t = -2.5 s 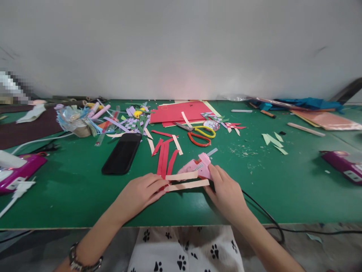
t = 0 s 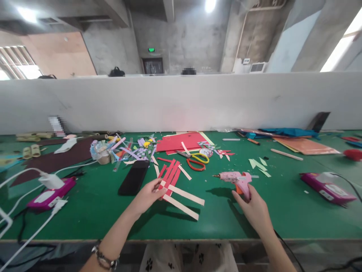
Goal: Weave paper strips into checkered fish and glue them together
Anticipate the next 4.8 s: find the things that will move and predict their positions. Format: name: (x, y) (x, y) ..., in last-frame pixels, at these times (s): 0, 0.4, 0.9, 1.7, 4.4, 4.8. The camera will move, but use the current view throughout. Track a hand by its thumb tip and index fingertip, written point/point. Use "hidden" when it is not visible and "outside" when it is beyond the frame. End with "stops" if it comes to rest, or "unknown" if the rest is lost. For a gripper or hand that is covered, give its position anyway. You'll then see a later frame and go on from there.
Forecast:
red and cream woven paper strips: (167, 189) (164, 166) (166, 146) (154, 94) hidden (180, 133)
pink hot glue gun: (240, 181) (248, 171) (249, 174) (260, 171) (263, 172) (263, 172)
scissors with orange and yellow handles: (193, 159) (193, 159) (193, 159) (193, 159) (203, 154) (197, 159)
left hand: (170, 189)/(168, 186) (166, 167)/(162, 166) (167, 147)/(161, 147) (145, 93)/(146, 86) unknown
right hand: (234, 189)/(241, 193) (246, 179)/(250, 183) (248, 179)/(250, 182) (266, 179)/(261, 179) (198, 156)/(200, 160) (193, 163)/(200, 166)

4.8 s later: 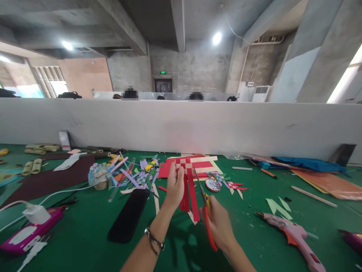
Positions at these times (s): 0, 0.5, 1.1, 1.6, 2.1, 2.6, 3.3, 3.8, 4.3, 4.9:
red and cream woven paper strips: (186, 168) (187, 169) (188, 169) (189, 169) (189, 169) (188, 169) (188, 169) (187, 168) (175, 166) (162, 170)
left hand: (183, 165)/(181, 164) (189, 166)/(190, 166) (190, 167)/(190, 168) (192, 167)/(190, 169) (193, 167)/(192, 169) (193, 168)/(191, 171) (192, 168)/(190, 173) (191, 167)/(190, 170) (178, 163)/(176, 164) (161, 166)/(159, 165)
right hand: (200, 207)/(208, 213) (203, 209)/(206, 211) (204, 208)/(209, 209) (203, 209)/(210, 213) (203, 209)/(210, 214) (202, 207)/(211, 215) (202, 209)/(211, 217) (202, 208)/(210, 217) (206, 207)/(215, 216) (200, 208)/(208, 206)

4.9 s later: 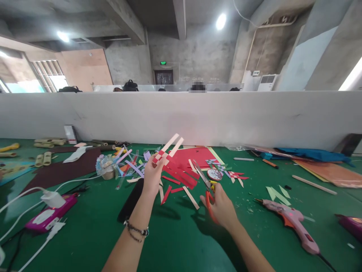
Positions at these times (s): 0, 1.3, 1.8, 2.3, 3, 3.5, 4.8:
red and cream woven paper strips: (165, 159) (171, 199) (171, 199) (172, 200) (170, 174) (170, 171) (178, 170)
scissors with orange and yellow handles: (209, 187) (206, 189) (208, 187) (211, 185) (214, 186) (210, 188) (202, 192)
left hand: (165, 156)/(162, 155) (177, 162)/(176, 168) (169, 181)/(169, 187) (169, 198)/(171, 190) (166, 171)/(167, 169) (171, 169)/(170, 169) (185, 172)/(182, 171)
right hand: (202, 195)/(209, 193) (205, 196)/(208, 190) (207, 193)/(210, 187) (208, 191)/(212, 187) (209, 189)/(214, 192) (204, 193)/(211, 197) (201, 199)/(203, 196)

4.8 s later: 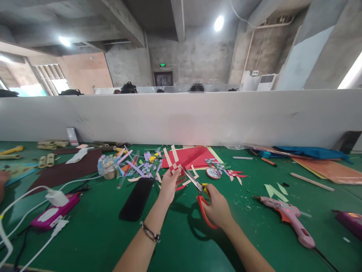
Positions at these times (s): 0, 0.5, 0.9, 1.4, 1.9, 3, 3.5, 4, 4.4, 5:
red and cream woven paper strips: (176, 167) (177, 167) (177, 167) (177, 166) (178, 167) (173, 164) (164, 158) (166, 160) (170, 162) (177, 178)
left hand: (183, 169)/(181, 169) (185, 169)/(182, 170) (185, 169)/(182, 169) (185, 168)/(183, 167) (186, 166)/(183, 168) (181, 164)/(179, 165) (170, 160)/(169, 158) (174, 163)/(173, 162) (172, 163)/(174, 166) (180, 178)/(171, 185)
right hand: (199, 196)/(202, 194) (198, 196)/(202, 197) (198, 196)/(206, 201) (198, 196)/(208, 201) (198, 195)/(208, 200) (198, 198)/(206, 202) (201, 191)/(210, 198) (209, 195)/(212, 197) (211, 195)/(213, 197) (209, 187)/(207, 182)

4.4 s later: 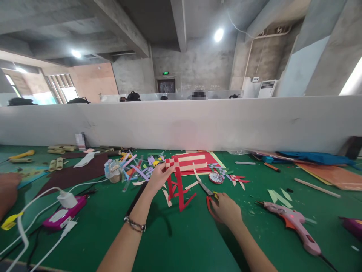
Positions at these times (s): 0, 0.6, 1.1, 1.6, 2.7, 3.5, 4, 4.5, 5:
red and cream woven paper strips: (174, 165) (181, 180) (193, 201) (194, 205) (185, 223) (176, 225) (177, 227) (192, 219) (196, 200)
left hand: (177, 166)/(178, 170) (184, 181)/(175, 188) (193, 202)/(184, 212) (191, 207)/(188, 219) (179, 223)/(176, 240) (164, 234)/(165, 248) (167, 252)/(172, 250) (179, 238)/(179, 240) (172, 203)/(177, 208)
right hand: (214, 199)/(216, 201) (212, 190)/(210, 186) (196, 201)/(198, 209) (195, 205)/(195, 214) (188, 223)/(191, 233) (176, 230)/(183, 238) (176, 232)/(179, 240) (192, 226)/(192, 228) (198, 202)/(197, 210)

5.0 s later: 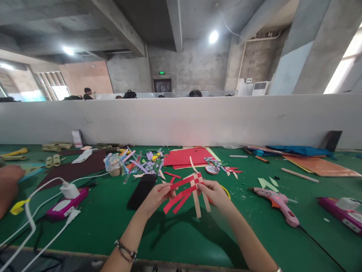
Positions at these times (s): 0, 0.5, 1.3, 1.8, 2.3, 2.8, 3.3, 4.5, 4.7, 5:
red and cream woven paper strips: (193, 183) (190, 171) (191, 178) (188, 178) (189, 181) (188, 182) (187, 178) (183, 178) stops
left hand: (172, 186)/(176, 192) (165, 183)/(191, 177) (188, 180)/(190, 183) (186, 180)/(187, 184) (187, 183)/(189, 186) (187, 185)/(186, 191) (186, 180)/(183, 191) (188, 180)/(186, 186) stops
right hand: (196, 184)/(195, 193) (193, 170)/(193, 177) (191, 178)/(191, 183) (189, 179)/(190, 185) (189, 180)/(194, 188) (191, 178)/(196, 188) (187, 182)/(190, 193) (184, 184)/(188, 194) stops

